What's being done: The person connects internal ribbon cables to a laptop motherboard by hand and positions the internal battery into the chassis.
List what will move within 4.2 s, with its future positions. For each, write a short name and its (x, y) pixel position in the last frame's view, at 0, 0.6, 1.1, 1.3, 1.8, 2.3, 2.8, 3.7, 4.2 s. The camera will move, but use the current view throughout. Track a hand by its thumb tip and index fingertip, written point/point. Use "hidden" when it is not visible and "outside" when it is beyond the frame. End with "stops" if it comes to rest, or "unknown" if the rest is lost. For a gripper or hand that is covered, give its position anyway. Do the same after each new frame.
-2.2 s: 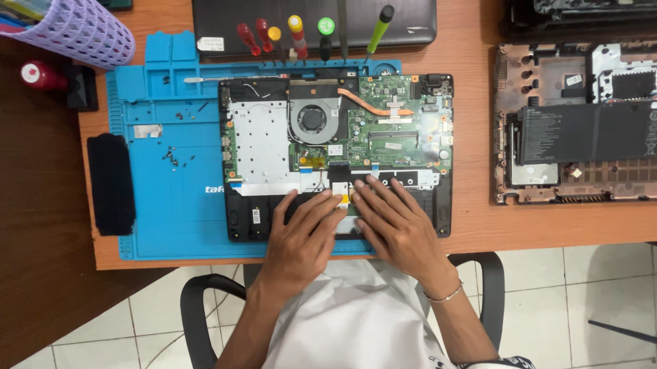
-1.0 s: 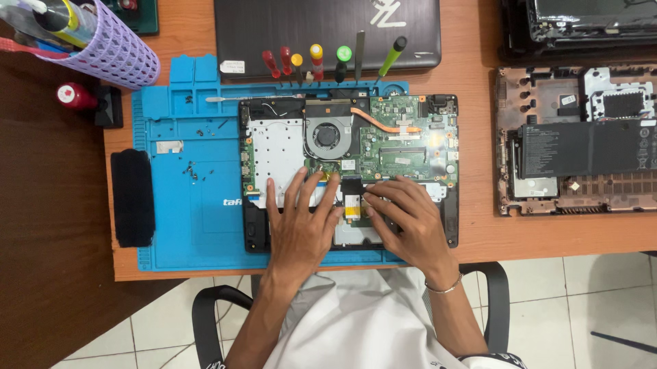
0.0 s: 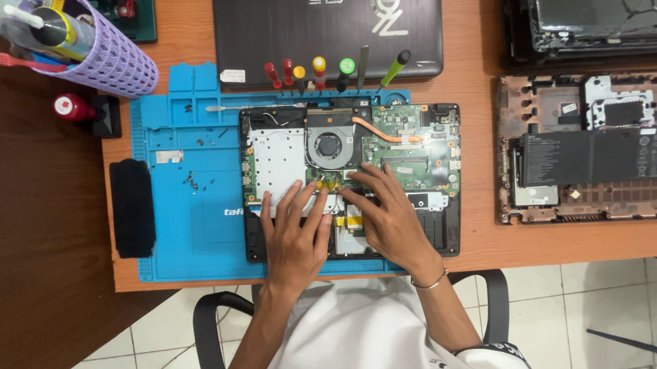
flat black laptop battery: (595, 157) (595, 157) (595, 157) (595, 157) (595, 157) (595, 157) (596, 164) (566, 143) (514, 125)
thin black cable with connectors: (575, 194) (575, 194) (575, 194) (575, 194) (575, 194) (575, 194) (575, 194) (575, 194) (578, 181)
left hand: (329, 216)/(325, 193) (261, 186)/(245, 156) (267, 183)/(262, 162) (268, 183)/(259, 160) (334, 164)/(334, 161) (481, 169)/(474, 173) (533, 171)/(531, 140) (517, 122)/(518, 100) (465, 101)/(465, 91)
right hand: (369, 212)/(340, 188) (435, 172)/(461, 137) (442, 173)/(465, 133) (440, 171)/(463, 130) (483, 169)/(480, 169) (601, 191)/(590, 192) outside outside (604, 168)/(614, 166)

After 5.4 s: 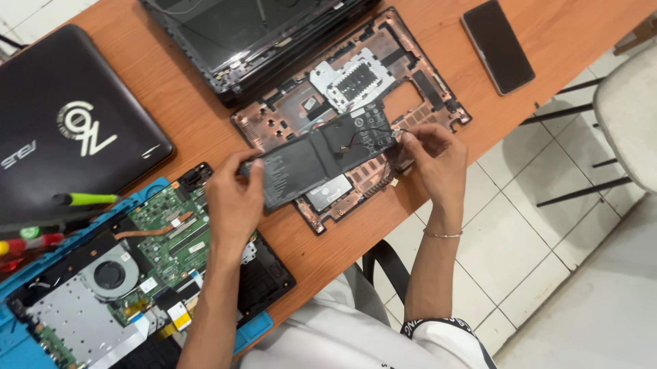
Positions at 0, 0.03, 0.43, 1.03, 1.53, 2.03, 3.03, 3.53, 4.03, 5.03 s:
flat black laptop battery: (323, 156) (322, 157) (319, 151) (323, 139) stops
thin black cable with connectors: (372, 131) (368, 132) (315, 137) (152, 195) (135, 228) (122, 250) (129, 239) (117, 217) (111, 221) (112, 242)
left hand: (258, 164)/(256, 155) (260, 166)/(256, 157) (239, 174)/(237, 164) (137, 227)/(145, 210) (148, 214)/(172, 204) (157, 214)/(169, 218) (156, 218)/(163, 219) (153, 205)/(154, 205) (132, 214)/(138, 204) (150, 232)/(146, 216)
right hand: (405, 135)/(406, 132) (402, 136)/(403, 133) (359, 138)/(362, 135) (240, 170)/(243, 163) (200, 207)/(202, 198) (182, 239)/(163, 232) (208, 191)/(195, 168) (205, 198)/(189, 175) (211, 201)/(203, 184) (206, 201)/(195, 190)

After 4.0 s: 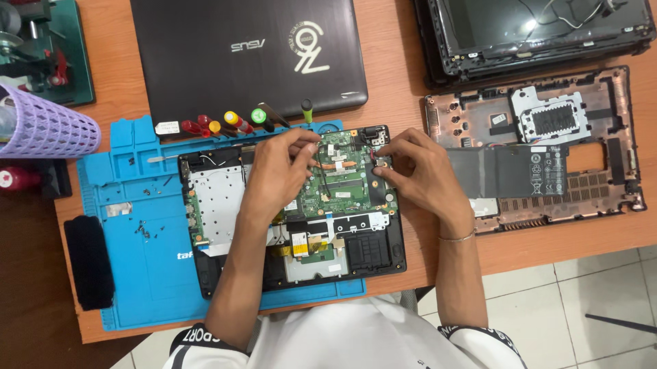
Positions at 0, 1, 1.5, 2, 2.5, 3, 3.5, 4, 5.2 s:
thin black cable with connectors: (320, 149) (321, 163) (308, 170) (245, 179) (201, 193) (186, 197) (190, 203) (193, 210) (194, 181)
left hand: (312, 146)/(317, 139) (316, 170)/(319, 153) (293, 179)/(304, 164) (233, 196)/(229, 172) (182, 204)/(184, 194) (176, 211)/(179, 197) (186, 222)/(186, 211) (179, 221)/(186, 210) (159, 201)/(153, 189)
right hand: (378, 172)/(382, 154) (372, 170)/(371, 156) (361, 173)/(361, 157) (301, 196)/(298, 182) (257, 208)/(255, 194) (244, 207)/(240, 192) (225, 192)/(222, 179) (186, 180)/(191, 176) (198, 179)/(194, 166)

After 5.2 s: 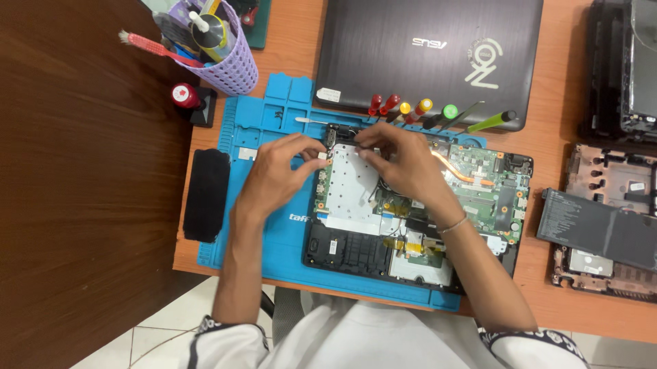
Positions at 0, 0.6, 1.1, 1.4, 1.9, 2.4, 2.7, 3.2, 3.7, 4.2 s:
thin black cable with connectors: (361, 156) (364, 145) (363, 141) (362, 142) (350, 143) (349, 144) (350, 144) (353, 143) (359, 141) (370, 144)
left hand: (325, 163)/(322, 150) (323, 153)/(327, 142) (321, 151)/(324, 141) (323, 153)/(324, 143) (325, 149)/(328, 141) (325, 149)/(325, 143) (323, 149)/(325, 143) (320, 158)/(328, 151) (321, 157)/(328, 148) (324, 154)/(331, 141)
right hand: (362, 155)/(361, 141) (372, 151)/(366, 137) (373, 150)/(367, 132) (372, 153)/(365, 136) (349, 163)/(341, 142) (349, 164)/(338, 144) (353, 168)/(337, 147) (357, 167)/(344, 144) (364, 157)/(360, 137) (379, 148)/(373, 130)

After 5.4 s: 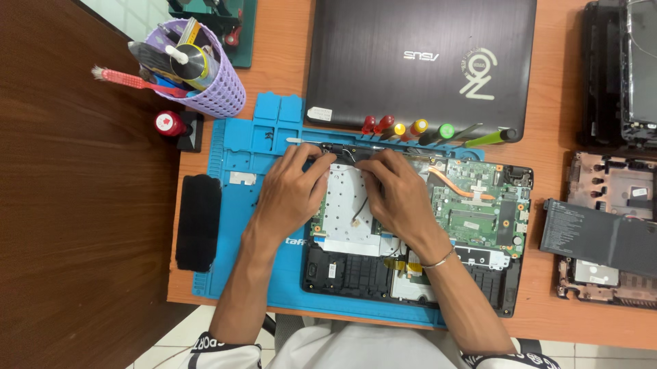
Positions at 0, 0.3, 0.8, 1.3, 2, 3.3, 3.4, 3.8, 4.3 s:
left hand: (327, 174)/(333, 156) (327, 172)/(333, 155) (326, 171)/(336, 153) (325, 167)/(333, 154) (330, 176)/(339, 160) (344, 185)/(342, 161) (346, 185)/(344, 162) (349, 182)/(345, 157) (334, 178)/(344, 159)
right hand: (367, 176)/(362, 166) (368, 178)/(363, 170) (361, 177)/(357, 168) (367, 181)/(359, 171) (370, 162)/(372, 154) (369, 152)/(376, 147) (368, 151)/(376, 147) (369, 160)/(374, 154) (373, 176)/(376, 169)

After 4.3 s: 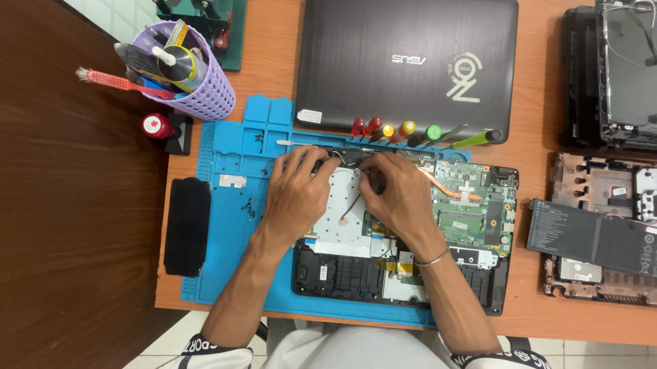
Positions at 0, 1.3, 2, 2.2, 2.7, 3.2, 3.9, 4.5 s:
left hand: (325, 180)/(335, 161) (327, 186)/(342, 168) (332, 187)/(348, 169) (331, 185)/(345, 167) (344, 187)/(357, 164) (350, 191)/(360, 161) (353, 191)/(361, 161) (350, 188)/(366, 162)
right hand: (364, 177)/(366, 171) (360, 183)/(366, 176) (364, 166)/(369, 162) (371, 169)/(381, 162) (375, 201)/(381, 186) (362, 214)/(373, 188) (369, 217)/(362, 190) (366, 205)/(365, 188)

